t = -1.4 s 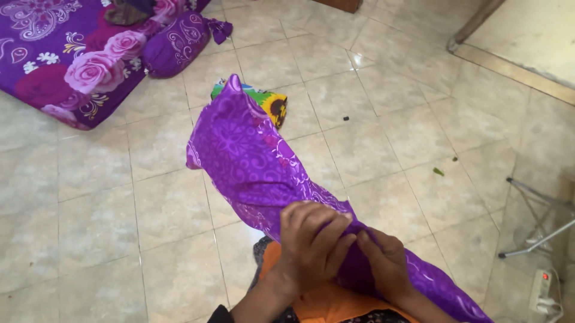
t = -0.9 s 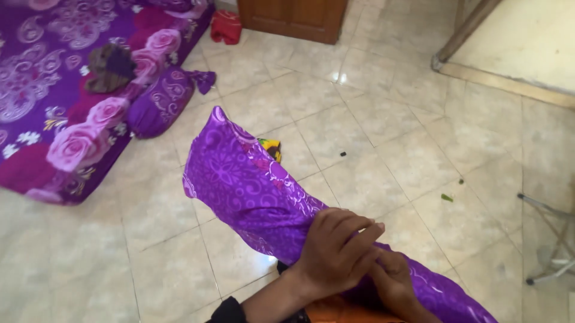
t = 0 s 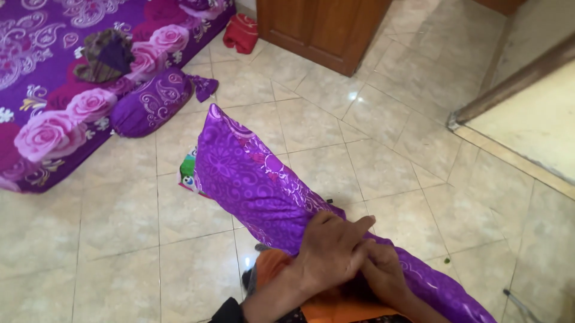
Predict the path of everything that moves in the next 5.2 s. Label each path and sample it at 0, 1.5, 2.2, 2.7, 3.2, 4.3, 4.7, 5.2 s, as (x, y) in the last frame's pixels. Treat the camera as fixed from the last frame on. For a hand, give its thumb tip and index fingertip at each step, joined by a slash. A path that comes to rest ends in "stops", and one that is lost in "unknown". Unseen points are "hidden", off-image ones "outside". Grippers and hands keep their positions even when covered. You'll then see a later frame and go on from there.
purple paisley pillow: (301, 220) (308, 36) outside outside outside outside outside outside
left hand: (369, 245)/(372, 220) (368, 37)/(359, 26) outside outside outside outside outside outside
right hand: (357, 254)/(352, 261) (349, 83)/(349, 90) outside outside outside outside outside outside

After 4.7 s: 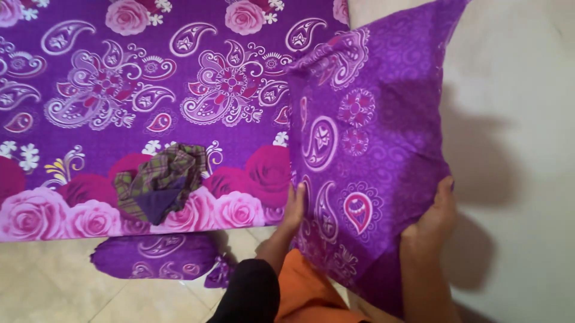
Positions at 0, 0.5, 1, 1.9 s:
purple paisley pillow: (368, 157) (362, 117) (369, 111) (375, 105)
left hand: (302, 185)/(291, 183) (336, 160)/(318, 159) (343, 143)/(313, 152) (378, 148)/(365, 109)
right hand: (452, 178)/(435, 163) (418, 131)/(425, 129) (398, 142)/(412, 132) (378, 147)/(401, 133)

